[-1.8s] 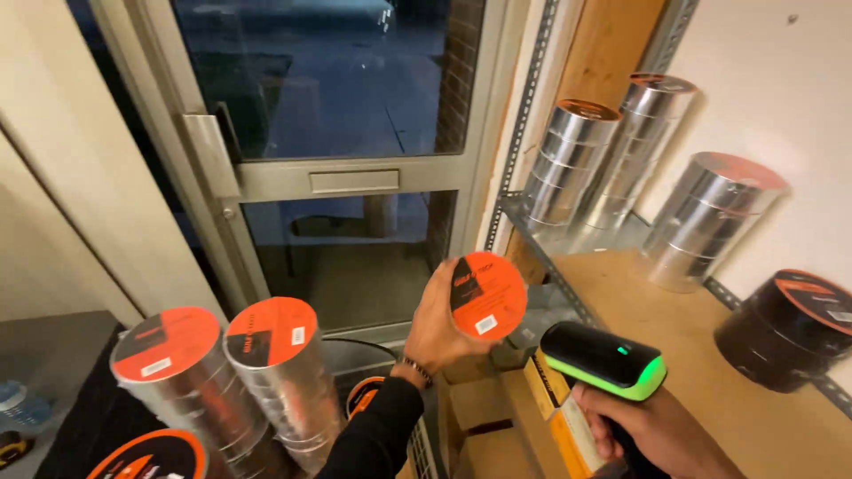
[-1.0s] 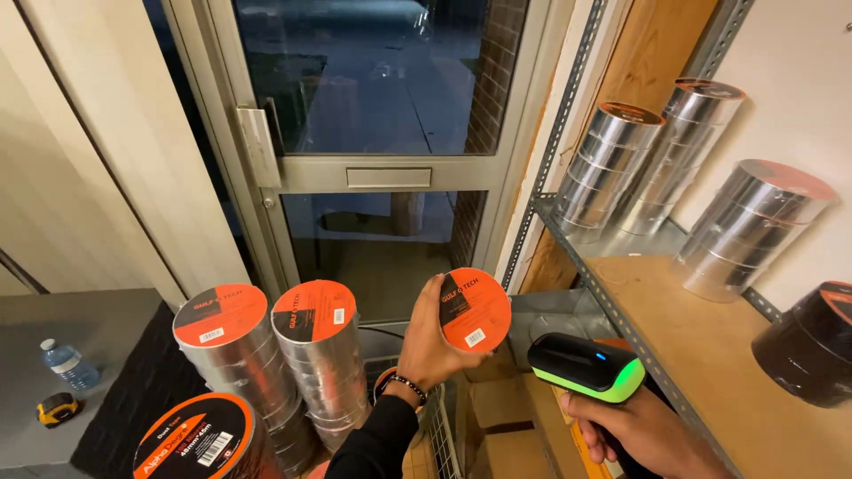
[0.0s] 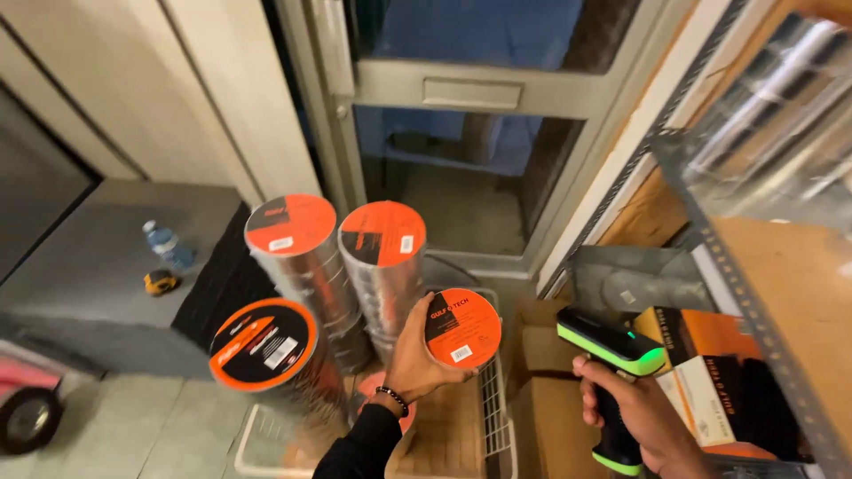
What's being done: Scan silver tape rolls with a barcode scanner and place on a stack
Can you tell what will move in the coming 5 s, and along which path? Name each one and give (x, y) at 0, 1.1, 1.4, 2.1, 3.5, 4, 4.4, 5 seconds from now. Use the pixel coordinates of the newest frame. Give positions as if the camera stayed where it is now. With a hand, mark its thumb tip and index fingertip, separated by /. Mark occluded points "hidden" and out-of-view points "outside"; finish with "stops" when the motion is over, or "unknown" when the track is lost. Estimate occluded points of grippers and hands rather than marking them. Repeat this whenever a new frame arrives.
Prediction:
black and green barcode scanner: (610, 346) (532, 344) (532, 346) (535, 347) (537, 356) (687, 368) outside outside
silver tape roll with orange label: (461, 330) (383, 403) (382, 403) (383, 402) (379, 397) (390, 402) stops
left hand: (473, 375)/(431, 294) (406, 437)/(364, 377) (406, 436)/(365, 381) (403, 440)/(381, 391) (402, 405)/(400, 404) (526, 383)/(539, 386) (774, 299)/(778, 310) outside
right hand: (580, 364)/(574, 374) (509, 368)/(508, 373) (507, 371)/(508, 377) (509, 373)/(511, 381) (505, 375)/(507, 381) (640, 381)/(635, 382) outside outside

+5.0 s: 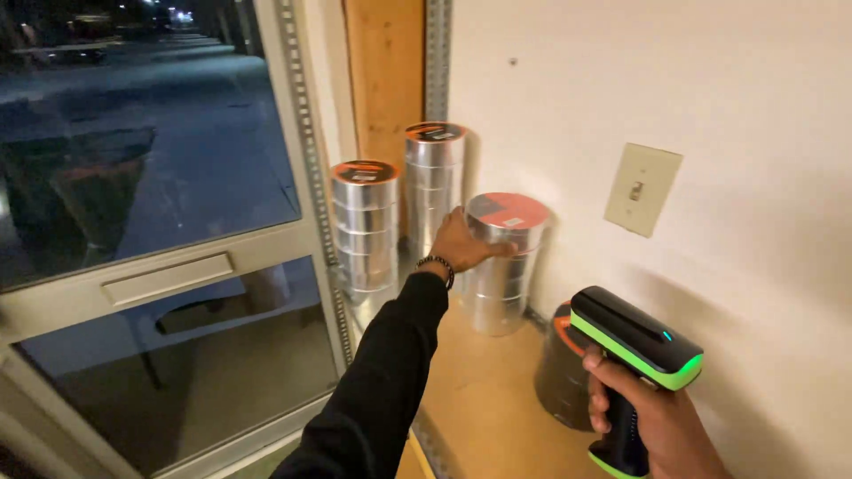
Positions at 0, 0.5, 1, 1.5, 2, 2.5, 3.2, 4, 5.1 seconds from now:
black and green barcode scanner: (635, 341) (648, 339) (622, 341) (454, 377) outside outside outside outside outside
silver tape roll with orange label: (506, 222) (505, 220) (461, 246) (272, 370) outside outside outside outside outside
left hand: (512, 251)/(466, 213) (522, 242)/(474, 201) (473, 286)/(436, 222) (296, 427)/(249, 330) outside/(133, 464) outside outside outside outside
right hand: (589, 364)/(580, 363) (600, 360)/(599, 367) (571, 359)/(563, 345) (426, 415)/(429, 422) outside outside outside outside outside

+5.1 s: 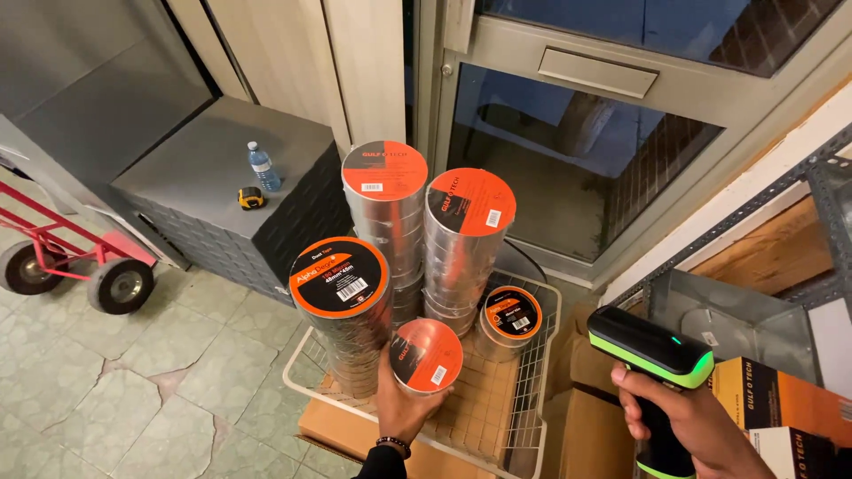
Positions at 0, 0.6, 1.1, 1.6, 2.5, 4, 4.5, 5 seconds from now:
black and green barcode scanner: (650, 350) (627, 348) (608, 332) (683, 343) outside outside outside outside
silver tape roll with orange label: outside outside outside outside outside outside (770, 276) (712, 266)
left hand: (452, 390)/(393, 340) (443, 386)/(387, 341) (429, 379)/(417, 359) (535, 325)/(537, 330) outside outside (750, 342)/(740, 211) (703, 327)/(682, 205)
right hand: (614, 373)/(621, 384) (594, 371)/(607, 395) (579, 358)/(582, 369) (641, 365)/(649, 383) outside outside outside outside

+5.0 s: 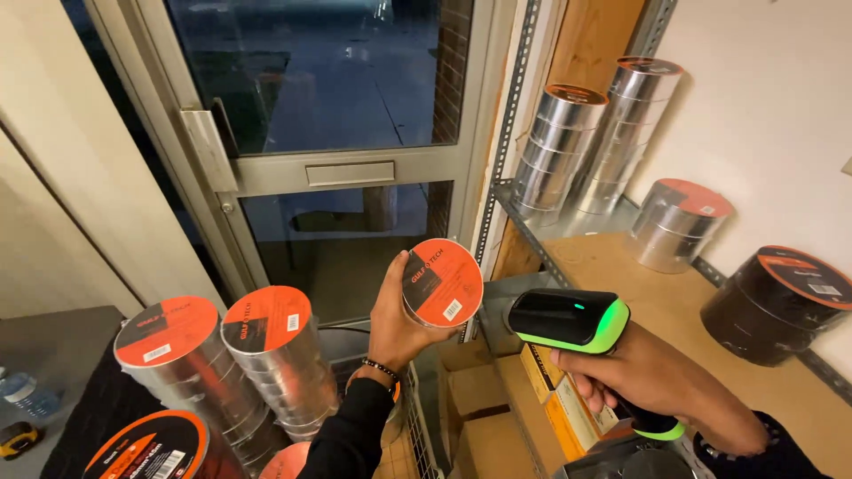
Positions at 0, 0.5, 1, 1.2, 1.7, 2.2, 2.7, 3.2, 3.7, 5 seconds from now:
black and green barcode scanner: (567, 322) (542, 306) (492, 303) (467, 310) (436, 328) (433, 333) (423, 337) (439, 320) (591, 253) outside
silver tape roll with orange label: (441, 283) (410, 324) (311, 432) (294, 466) outside outside outside (284, 478) stops
silver tape roll with orange label: (688, 210) (688, 210) hidden hidden hidden hidden hidden hidden hidden (715, 207)
left hand: (461, 325)/(406, 253) (434, 369)/(369, 300) (354, 463)/(262, 424) outside/(244, 465) outside outside outside (333, 398)/(330, 400) (453, 260)/(453, 266) (720, 235)/(665, 186)
right hand: (550, 357)/(586, 393) (523, 344)/(530, 357) (477, 336)/(479, 346) (453, 344)/(456, 351) (426, 363)/(431, 369) (422, 367)/(430, 373) (413, 371)/(427, 379) (427, 355)/(435, 362) (563, 287)/(560, 292) outside

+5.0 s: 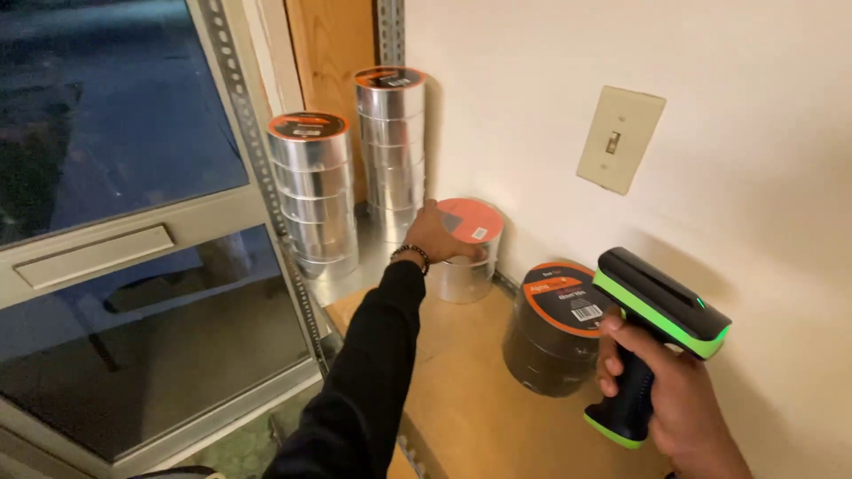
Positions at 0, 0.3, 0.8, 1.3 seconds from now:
black and green barcode scanner: (660, 305) (647, 302) (539, 320) (326, 436)
silver tape roll with orange label: (467, 229) (453, 228) (332, 287) (138, 452)
left hand: (482, 256)/(434, 206) (467, 260)/(431, 216) (345, 344)/(293, 250) outside/(86, 416)
right hand: (612, 326)/(609, 327) (597, 325)/(595, 328) (502, 348)/(504, 363) outside

